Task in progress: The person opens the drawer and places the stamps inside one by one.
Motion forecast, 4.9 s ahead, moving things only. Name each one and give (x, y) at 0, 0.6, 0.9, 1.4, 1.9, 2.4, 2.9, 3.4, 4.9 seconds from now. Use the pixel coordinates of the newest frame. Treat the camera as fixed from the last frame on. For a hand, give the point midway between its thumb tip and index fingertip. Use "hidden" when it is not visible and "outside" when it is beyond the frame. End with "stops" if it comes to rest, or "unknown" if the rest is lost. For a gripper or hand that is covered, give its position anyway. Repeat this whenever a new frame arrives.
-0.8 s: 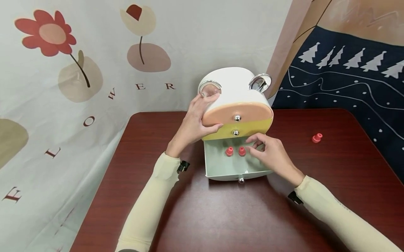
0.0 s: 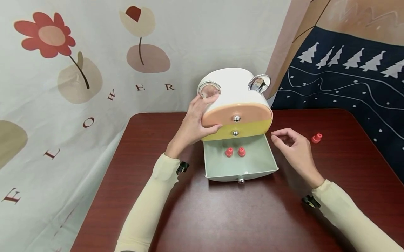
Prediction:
small red stamp: (317, 138) (317, 138) (317, 138) (317, 138) (317, 138) (316, 138) (315, 138) (313, 138) (299, 138)
right hand: (268, 135) (286, 135) (298, 134) (307, 133) (311, 134) (314, 136) (315, 137) (313, 135) (298, 135)

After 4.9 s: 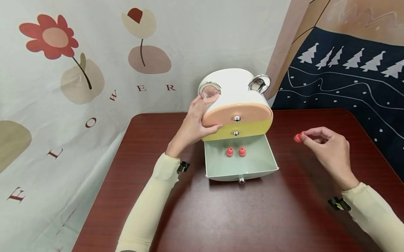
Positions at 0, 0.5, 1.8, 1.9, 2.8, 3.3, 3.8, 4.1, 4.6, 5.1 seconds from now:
small red stamp: (299, 137) (283, 141) (241, 156) (239, 157) (235, 160) stops
right hand: (298, 135) (281, 139) (239, 156) (237, 156) (231, 161) (240, 166) (237, 185) (237, 184) (231, 170) (229, 155)

